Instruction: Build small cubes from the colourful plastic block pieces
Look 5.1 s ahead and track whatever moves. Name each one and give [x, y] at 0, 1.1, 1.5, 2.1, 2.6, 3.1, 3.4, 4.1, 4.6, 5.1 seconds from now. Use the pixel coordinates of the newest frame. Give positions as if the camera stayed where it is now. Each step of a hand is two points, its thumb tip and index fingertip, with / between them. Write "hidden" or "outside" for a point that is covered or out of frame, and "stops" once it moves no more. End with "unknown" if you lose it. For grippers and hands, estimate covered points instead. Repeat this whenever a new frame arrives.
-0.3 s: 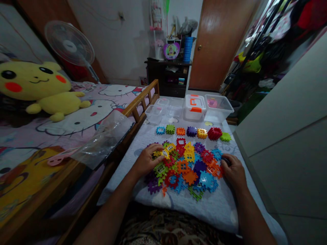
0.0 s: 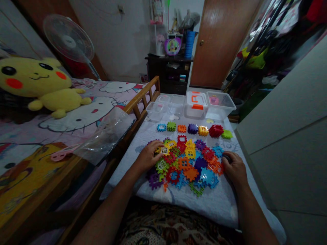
yellow window block piece: [164, 151] [168, 150] [172, 154] [179, 155] stops
solid light blue block piece: [217, 151] [217, 151] [217, 151] [217, 151] [217, 151] [217, 151] [217, 151] [224, 149] [218, 150] [217, 150]
light blue frame block piece: [207, 176] [207, 176] [207, 176] [207, 176] [207, 176] [207, 177] [211, 170] [211, 180] stops
left hand: [163, 153]/[165, 148] [169, 161]/[171, 150] [173, 159]/[177, 151] [172, 152]/[174, 145] [158, 143]/[158, 141] [154, 140]/[154, 138] stops
right hand: [224, 158]/[221, 155] [224, 158]/[221, 155] [225, 161]/[222, 153] [224, 160]/[221, 154] [221, 160]/[219, 160] [207, 185]/[204, 167] [213, 174]/[209, 160] [222, 151]/[226, 146] [216, 153]/[221, 148] [215, 155]/[221, 152]

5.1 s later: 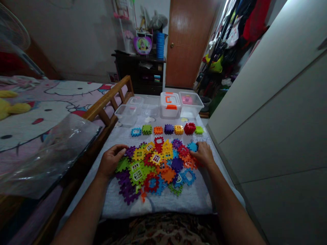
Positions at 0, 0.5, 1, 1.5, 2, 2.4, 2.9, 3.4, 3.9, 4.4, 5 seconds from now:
solid light blue block piece: [192, 146] [183, 147] [159, 160] [158, 161] [159, 163] [160, 162] [158, 161] [133, 132] [136, 130] stops
left hand: [127, 149]/[127, 148] [131, 150]/[130, 143] [155, 170]/[158, 153] [154, 169]/[157, 155] [156, 171]/[160, 154] [155, 169]/[160, 156] [156, 170]/[160, 157] [133, 138]/[134, 129] [133, 136]/[136, 128] [133, 137]/[137, 129] [131, 140]/[133, 127]
right hand: [191, 151]/[196, 147] [183, 154]/[181, 143] [163, 168]/[157, 155] [163, 168]/[158, 154] [164, 169]/[159, 156] [165, 167]/[158, 152] [164, 167]/[157, 153] [201, 150]/[204, 142] [203, 152]/[206, 146] stops

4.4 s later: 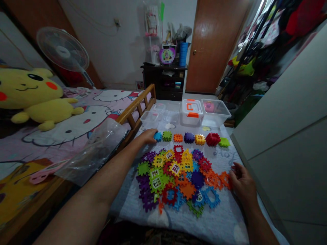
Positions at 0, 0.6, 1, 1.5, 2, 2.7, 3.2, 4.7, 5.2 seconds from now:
red window block piece: [205, 165] [205, 165] [205, 165] [205, 165] [201, 160] [197, 153] [217, 167] [217, 164] [215, 163]
left hand: [154, 142]/[158, 135] [152, 145]/[155, 132] [147, 155]/[145, 150] [149, 157]/[148, 154] stops
right hand: [231, 171]/[233, 164] [231, 171]/[231, 164] [231, 172]/[229, 165] [229, 172]/[228, 166] [189, 160]/[186, 155] [199, 153]/[197, 151] [222, 170]/[216, 167] [215, 169]/[214, 160] [216, 170]/[214, 163]

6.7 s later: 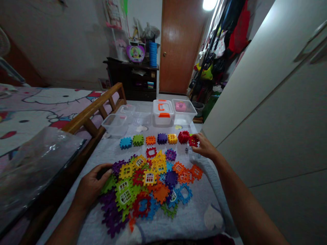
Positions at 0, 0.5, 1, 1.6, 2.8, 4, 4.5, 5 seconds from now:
red window block piece: [193, 142] [184, 133] stops
orange frame block piece: [196, 172] [196, 172] [196, 172] [192, 174] [186, 161] [190, 162] [188, 156] [150, 139]
left hand: [112, 170]/[111, 167] [112, 170]/[111, 167] [112, 170]/[111, 167] [111, 171]/[112, 166] [112, 171]/[112, 167] [113, 171]/[113, 167] [112, 165]/[112, 161] [107, 162]/[109, 161]
right hand: [193, 147]/[190, 139] [186, 138]/[183, 131] [190, 142]/[186, 131] [195, 173]/[192, 167] [188, 162]/[185, 161] [187, 165]/[191, 160] [185, 160]/[188, 155] [151, 144]/[153, 136]

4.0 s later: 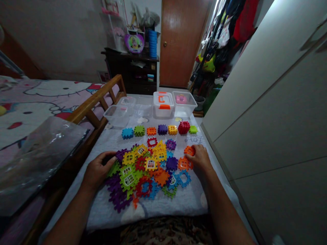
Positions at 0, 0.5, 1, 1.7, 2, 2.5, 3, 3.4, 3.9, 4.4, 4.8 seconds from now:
orange frame block piece: [190, 151] [187, 146] [151, 130] stops
orange open-centred block pieces: [184, 164] [184, 164] [184, 164] [184, 164] [184, 164] [184, 164] [184, 163] [185, 161] [187, 153] stops
left hand: [117, 158]/[116, 155] [115, 152]/[116, 150] [111, 150]/[113, 149] stops
right hand: [187, 154]/[191, 149] [185, 149]/[188, 145] [152, 134]/[154, 127] [151, 136]/[151, 128] [151, 136]/[150, 127] [181, 145]/[179, 139] [188, 162]/[188, 161] [185, 164]/[185, 156] [187, 158]/[186, 151] [187, 155]/[184, 151] [189, 156]/[187, 152]

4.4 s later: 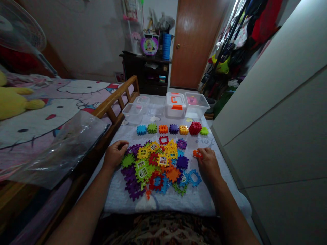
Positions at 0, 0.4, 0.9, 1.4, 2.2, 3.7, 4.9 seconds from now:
orange open-centred block pieces: [198, 154] [198, 153] [198, 153] [198, 157] [197, 158] [163, 127] [162, 127]
left hand: [128, 145]/[128, 144] [127, 145]/[128, 144] [127, 145]/[128, 144] [128, 145]/[128, 145] [128, 145]/[128, 145] [127, 144]/[129, 145] [135, 148]/[133, 148]
right hand: [198, 155]/[195, 151] [199, 157]/[198, 153] [196, 154]/[197, 154] [205, 159]/[201, 153] [195, 161]/[197, 157] [162, 132]/[163, 124] [194, 151]/[193, 148]

